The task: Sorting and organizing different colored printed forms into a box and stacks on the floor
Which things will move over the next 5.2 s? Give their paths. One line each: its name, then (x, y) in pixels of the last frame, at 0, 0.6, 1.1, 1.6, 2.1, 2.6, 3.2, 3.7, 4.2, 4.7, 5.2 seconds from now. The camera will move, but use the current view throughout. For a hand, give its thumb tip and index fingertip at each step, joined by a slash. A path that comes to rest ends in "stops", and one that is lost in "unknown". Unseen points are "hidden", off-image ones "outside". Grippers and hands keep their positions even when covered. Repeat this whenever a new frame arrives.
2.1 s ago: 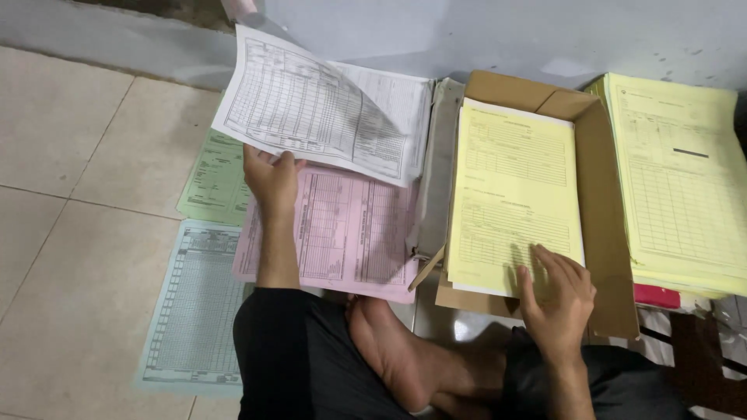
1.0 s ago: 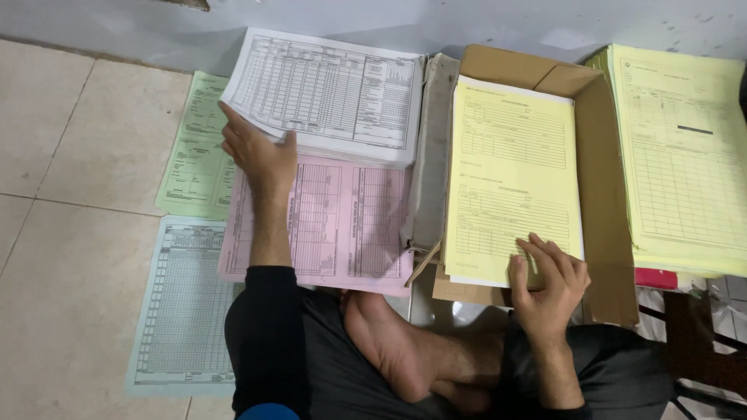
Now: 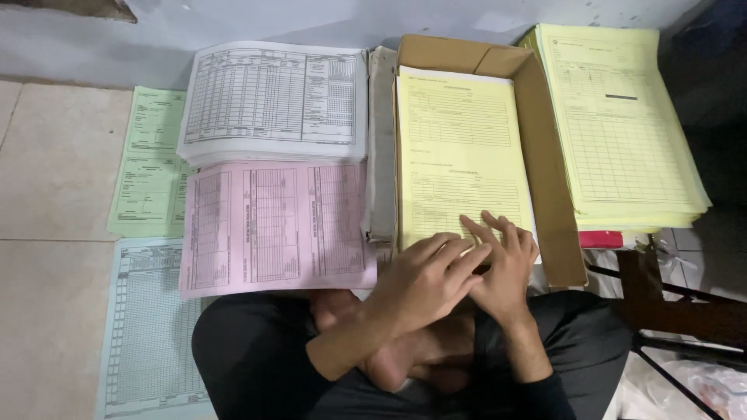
yellow two-section lined form: (462, 166) (459, 167) (458, 162) (478, 191) (603, 165) (599, 119) (593, 116) stops
white form with lined table: hidden hidden hidden (424, 169) (424, 169) (424, 169) (445, 180) (443, 196) (448, 196) (472, 182) (366, 186)
yellow form with round emblem: hidden hidden hidden hidden hidden hidden hidden hidden (445, 102) (454, 200) (454, 200)
left hand: (476, 275)/(480, 247) (436, 247)/(447, 233) (453, 251)/(452, 227) (475, 289)/(485, 280) (499, 283)/(504, 258) (462, 275)/(476, 255) (467, 267)/(483, 255) (427, 268)/(439, 272) (467, 278)/(458, 291) (509, 249)/(515, 245) (444, 269)/(398, 229)
right hand: (449, 257)/(462, 220) (473, 238)/(474, 219) (525, 235)/(503, 210) (572, 254)/(549, 238) (699, 263)/(695, 238) (695, 208)/(695, 180) (633, 251)/(638, 198) (506, 272)/(479, 258) (538, 299)/(525, 265) (517, 266)/(531, 243) (410, 249)/(407, 249)

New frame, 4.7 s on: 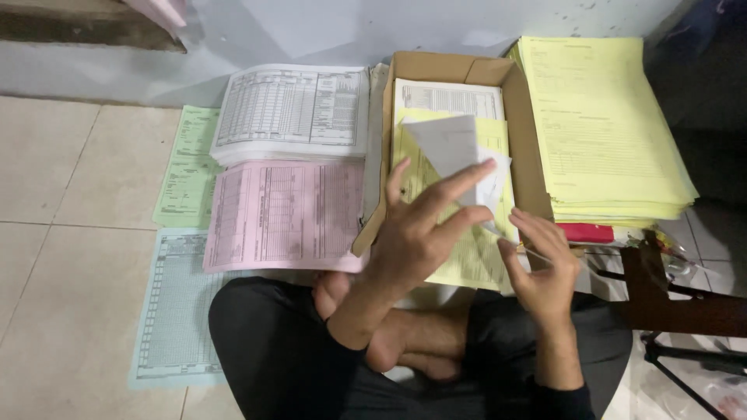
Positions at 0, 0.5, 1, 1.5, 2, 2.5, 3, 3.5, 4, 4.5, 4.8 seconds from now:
white form with lined table: (463, 166) (364, 164) (271, 114) (274, 117) (283, 109) (285, 105) stops
yellow form with round emblem: (455, 210) (455, 210) (455, 210) (455, 210) (455, 210) (455, 210) (455, 210) (440, 176) (503, 167) (593, 134) (584, 124)
left hand: (478, 209)/(483, 206) (421, 226)/(382, 190) (225, 134)/(195, 127) (244, 130)/(196, 123) (272, 138)/(178, 132) (311, 143)/(285, 124) (320, 147)/(297, 126) (434, 273)/(425, 214) (472, 269)/(484, 257) (575, 211)/(575, 194) (492, 235)/(482, 208)
right hand: (500, 240)/(511, 216) (396, 215)/(392, 212) (430, 189)/(436, 170) (438, 188)/(440, 183) (438, 203)/(440, 193) (440, 203)/(441, 193) (440, 261)/(455, 217) (487, 246)/(480, 235) (545, 247)/(530, 243) (650, 192)/(648, 186) (641, 184)/(637, 174)

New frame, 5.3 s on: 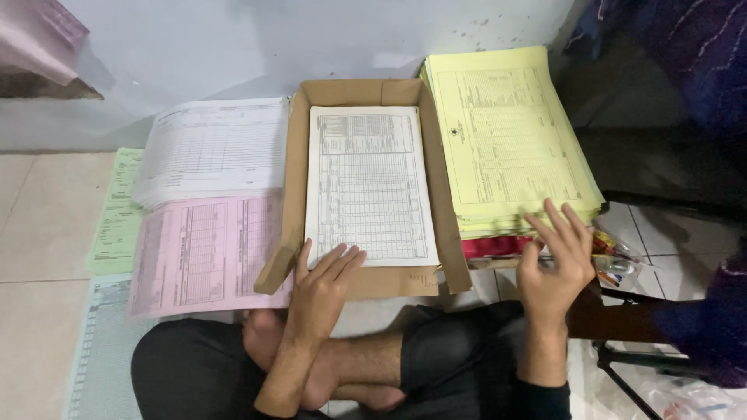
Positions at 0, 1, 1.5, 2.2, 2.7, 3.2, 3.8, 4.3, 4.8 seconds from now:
white form with dense table: (369, 186) (363, 196) (228, 204) (187, 150) (197, 141) (207, 141) stops
yellow four-panel form: hidden (364, 186) (364, 186) (364, 186) (364, 186) (364, 186) (363, 172) (382, 187) (479, 151)
left hand: (352, 270)/(364, 256) (321, 313)/(269, 258) (174, 234)/(146, 221) (168, 185)/(131, 177) (183, 177)/(127, 163) (242, 177)/(225, 165) (248, 173)/(245, 155) (373, 266)/(381, 257) (472, 237)/(484, 220)
right hand: (538, 238)/(528, 215) (391, 278)/(396, 263) (216, 309)/(202, 272) (367, 255)/(365, 233) (378, 247)/(373, 235) (365, 271)/(370, 243) (388, 242)/(382, 242) (417, 227)/(408, 232) (549, 222)/(546, 218)

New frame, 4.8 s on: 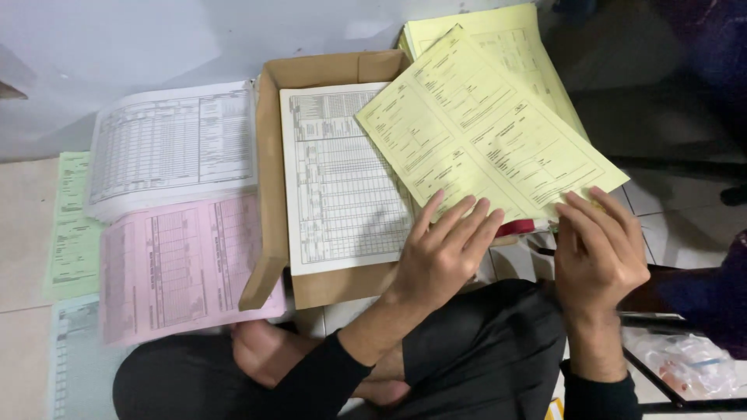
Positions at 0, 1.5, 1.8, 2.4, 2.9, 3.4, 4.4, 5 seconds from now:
yellow four-panel form: (484, 134) (511, 103) stops
white form with dense table: (347, 177) (347, 177) (363, 165) (362, 167) (337, 200) (123, 152) (184, 145) (183, 145)
left hand: (482, 231)/(496, 214) (366, 266)/(373, 257) (364, 255)/(370, 252) (384, 255)/(387, 249) (299, 277)/(256, 265) (72, 210)/(41, 198) (174, 175)/(56, 168) (219, 181)/(184, 159)
right hand: (566, 210)/(564, 208) (518, 219)/(511, 211) (418, 267)/(402, 252) (404, 268)/(396, 261) (246, 333)/(226, 309) (331, 270)/(331, 232) (353, 250)/(347, 238) (355, 253)/(349, 243)

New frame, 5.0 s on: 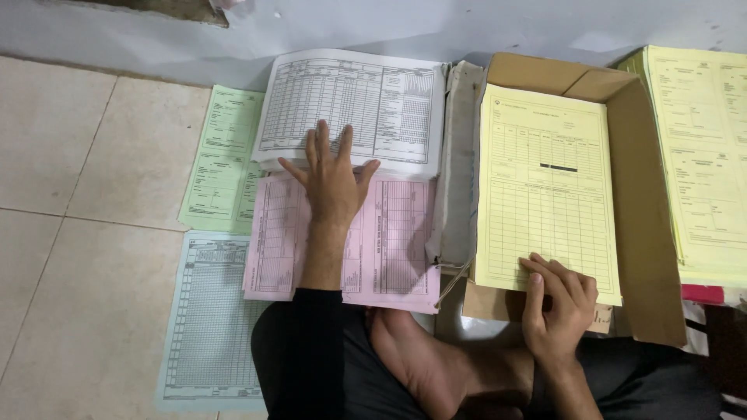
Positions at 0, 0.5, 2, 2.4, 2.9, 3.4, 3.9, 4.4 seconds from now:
yellow table form with black bar: (546, 192) (546, 192) (697, 193) (699, 168) (708, 154) stops
white four-panel form: hidden hidden (550, 193) (550, 193) (554, 199) (555, 208) (553, 255) (558, 264)
left hand: (380, 160)/(349, 128) (396, 170)/(371, 135) (524, 306)/(548, 286) (529, 316)/(554, 288) (541, 314)/(570, 291) (557, 313)/(578, 309) (555, 301)/(515, 239) (546, 271)/(585, 216)
right hand: (534, 275)/(526, 262) (541, 300)/(557, 265) outside outside outside (634, 342)/(657, 303) (621, 374)/(626, 357) (576, 390)/(581, 369)

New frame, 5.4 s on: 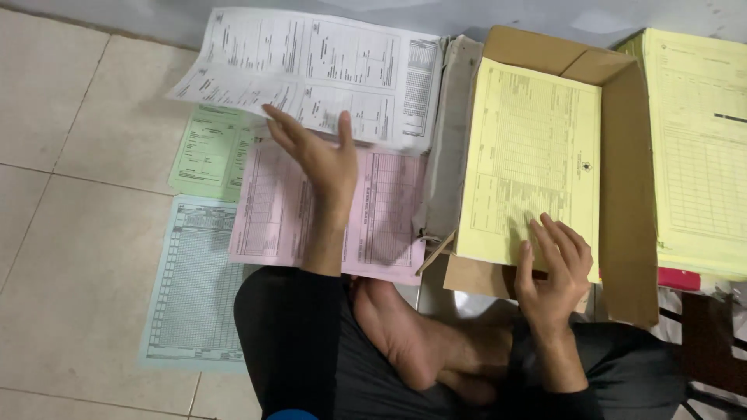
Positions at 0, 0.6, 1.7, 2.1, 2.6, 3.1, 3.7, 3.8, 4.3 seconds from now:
white four-panel form: (298, 76) (319, 85) (343, 89) (343, 87) (342, 85) (349, 82) stops
left hand: (350, 114)/(275, 105) (344, 132)/(288, 102) (382, 143)/(334, 117) (392, 147)/(354, 115) (394, 143)/(359, 107) (401, 143)/(375, 105) (410, 152)/(398, 120) (411, 152)/(400, 121) (353, 142)/(326, 111)
right hand: (526, 238)/(532, 223) (525, 240)/(520, 228) (526, 242)/(519, 228) (525, 240)/(520, 226) (526, 241)/(521, 226) (529, 241)/(524, 226) (530, 240)/(524, 225) (529, 240)/(523, 225) (515, 265)/(532, 235)

